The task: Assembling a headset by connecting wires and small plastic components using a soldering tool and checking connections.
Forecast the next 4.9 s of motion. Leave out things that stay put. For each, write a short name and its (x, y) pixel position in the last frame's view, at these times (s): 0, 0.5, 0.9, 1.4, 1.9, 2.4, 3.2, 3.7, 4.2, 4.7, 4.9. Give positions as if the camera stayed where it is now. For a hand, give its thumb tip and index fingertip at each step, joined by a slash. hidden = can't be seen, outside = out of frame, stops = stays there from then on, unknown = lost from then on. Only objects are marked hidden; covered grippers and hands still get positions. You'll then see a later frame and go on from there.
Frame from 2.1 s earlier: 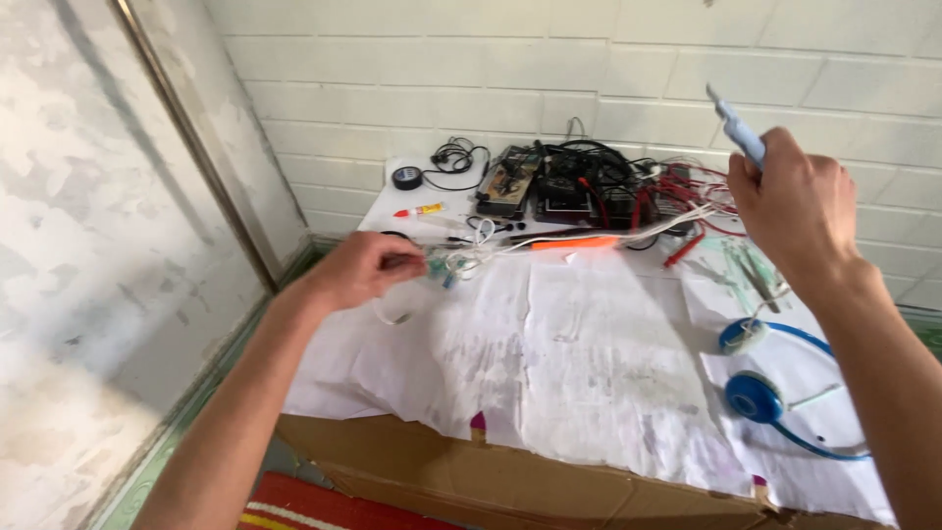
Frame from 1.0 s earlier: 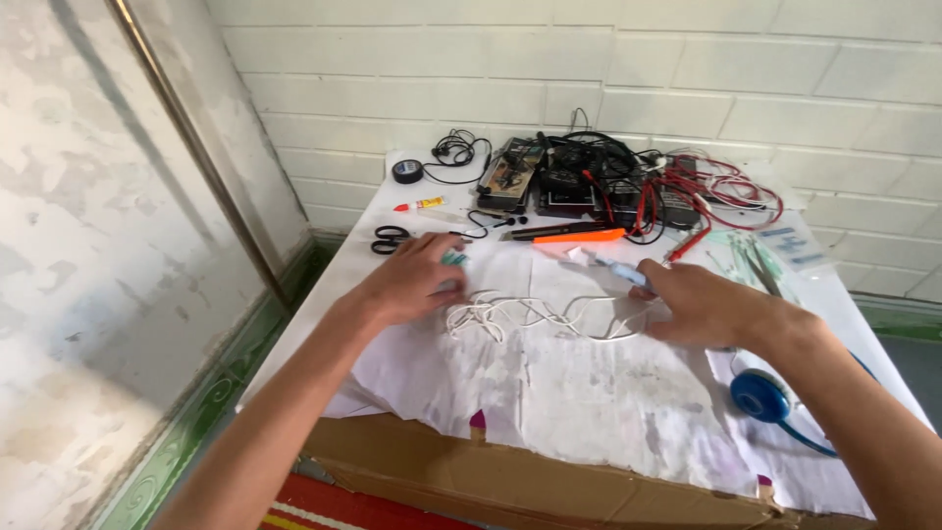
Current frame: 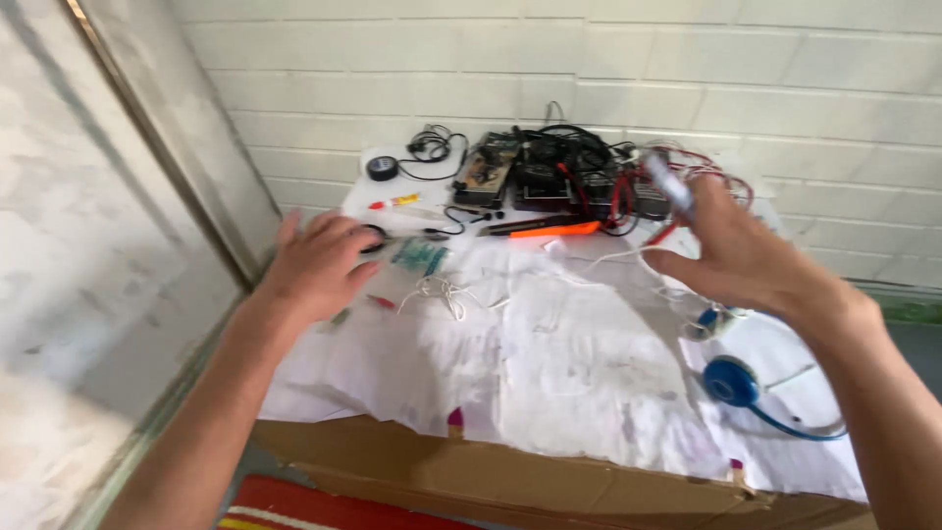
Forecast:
light blue craft knife: (670, 185) (655, 271) (644, 332) (636, 332) (621, 338) (606, 344) (899, 329) (752, 259) (679, 290) (619, 311) (578, 353)
blue headset: (758, 375) (758, 375) (758, 375) (758, 375) (758, 375) (758, 375) (837, 280) (735, 242) (717, 266) stops
white cable with audio plugs: (493, 299) (570, 313) (553, 327) (535, 314) (565, 319) (576, 319) (544, 296) (569, 276) (555, 300) (555, 327) (560, 325)
left hand: (376, 268)/(381, 242) (557, 346)/(553, 298) (528, 332)/(520, 325) (596, 356)/(579, 298) (547, 325)/(563, 334) (552, 327)/(561, 336) (559, 265)/(560, 260) (566, 297)/(548, 259) (530, 303)/(539, 284) (529, 339)/(516, 338) (522, 333)/(520, 341)
right hand: (654, 268)/(677, 219) (744, 312)/(739, 298) (650, 353)/(647, 342) (658, 346)/(651, 336) (634, 365)/(621, 340) (620, 373)/(619, 353) (821, 361)/(865, 334) (747, 299)/(751, 269) (689, 320)/(689, 295) (628, 349)/(638, 350) (605, 372)/(596, 349)

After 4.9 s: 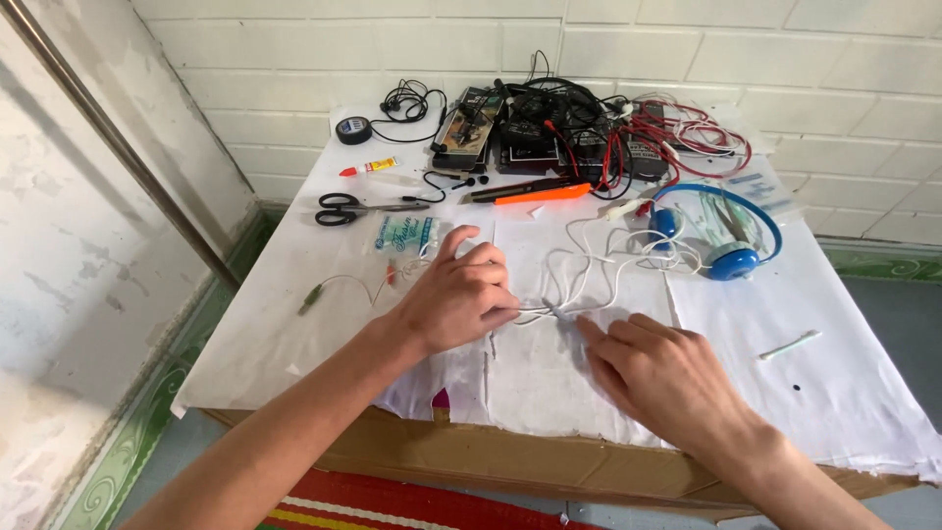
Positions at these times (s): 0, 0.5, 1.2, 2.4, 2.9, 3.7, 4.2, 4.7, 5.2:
light blue craft knife: (570, 330) (603, 328) (606, 313) (741, 331) (787, 339) (737, 332) (771, 364) (621, 338) (594, 349)
white cable with audio plugs: (552, 297) (548, 316) (555, 305) (574, 280) (553, 286) (567, 290) (558, 291) (552, 292) (548, 290)
left hand: (511, 308)/(509, 316) (510, 321)/(505, 333) (534, 344)/(515, 328) (548, 298)/(534, 229) (524, 316)/(523, 294) (500, 291)/(519, 285) (504, 291)/(507, 301) (513, 295)/(505, 315) (508, 305)/(521, 307)
right hand: (599, 347)/(589, 323) (609, 358)/(606, 329) (624, 340)/(617, 307) (771, 352)/(765, 332) (641, 325)/(603, 271) (736, 346)/(753, 338) (741, 350)/(763, 330) (621, 355)/(622, 328) (606, 367)/(608, 330)

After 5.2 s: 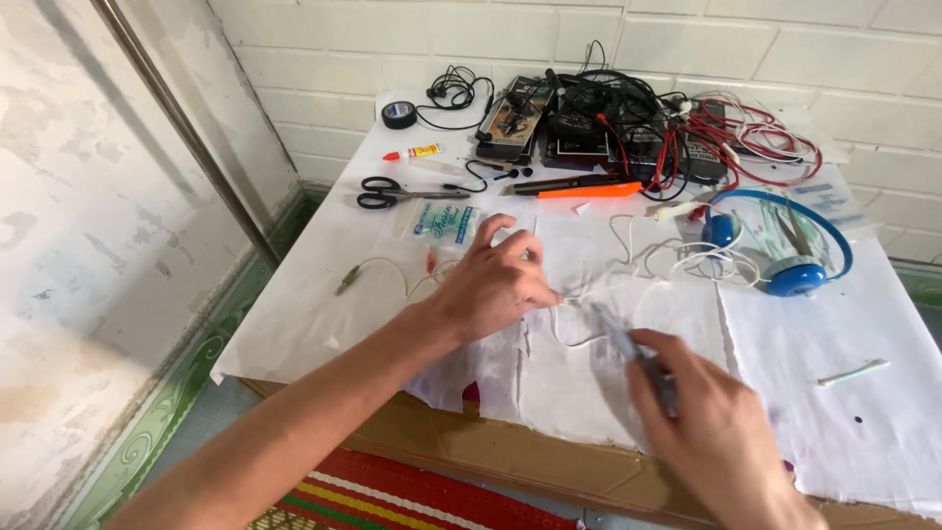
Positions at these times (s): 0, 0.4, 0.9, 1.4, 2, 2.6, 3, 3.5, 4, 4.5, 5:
light blue craft knife: (633, 353) (743, 367) (510, 171) (592, 169) (582, 168) (579, 207) (640, 150) (627, 151) (605, 169) (633, 201) (729, 323)
white cable with audio plugs: (586, 289) (573, 271) (514, 274) (548, 274) (569, 270) (539, 279) (570, 264) (557, 263) (546, 268) (555, 274) (585, 264)
left hand: (541, 301)/(554, 304) (529, 280)/(542, 246) (432, 258)/(418, 254) (532, 215)/(525, 201) (551, 191)/(544, 195) (428, 286)/(405, 278) (452, 202)/(450, 207) (556, 175)/(553, 160) (476, 198)/(469, 194) (437, 226)/(442, 219) (490, 159)/(495, 143)
right hand: (642, 374)/(647, 335) (723, 372)/(731, 335) (529, 199)/(535, 174) (543, 206)/(543, 201) (556, 180)/(560, 212) (572, 235)/(583, 230) (580, 182)/(596, 171) (566, 169)/(577, 184) (560, 202)/(568, 206) (639, 229)/(632, 204) (817, 217)/(837, 177)

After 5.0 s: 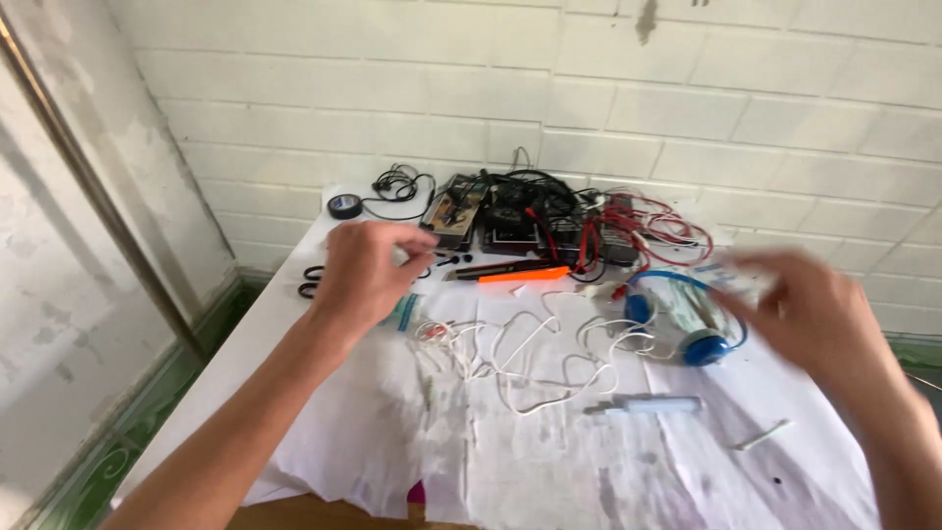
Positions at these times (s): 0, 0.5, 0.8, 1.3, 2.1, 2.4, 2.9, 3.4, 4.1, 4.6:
white cable with audio plugs: (523, 356) (554, 351) (554, 350) (545, 354) (547, 357) (543, 359) stops
red test probe: (629, 284) (629, 284) (631, 284) (634, 284) (615, 228) (617, 242) (618, 249) (616, 252) (604, 261) (600, 264)
left hand: (430, 260)/(434, 245) (553, 251)/(566, 245) (549, 258)/(561, 251) (548, 265)/(556, 258) (555, 277)/(561, 268) (550, 278)/(548, 267) (551, 283)/(549, 271) (554, 289)/(552, 276) (548, 296)/(546, 290) (546, 297)/(541, 292)
right hand: (716, 304)/(726, 270) (638, 270)/(674, 258) (642, 270)/(667, 254) (645, 267)/(670, 262) (643, 219)/(635, 225) (634, 239)/(632, 242) (613, 248)/(614, 249) (612, 252)/(612, 252) (594, 271)/(597, 265) (594, 272)/(592, 268)

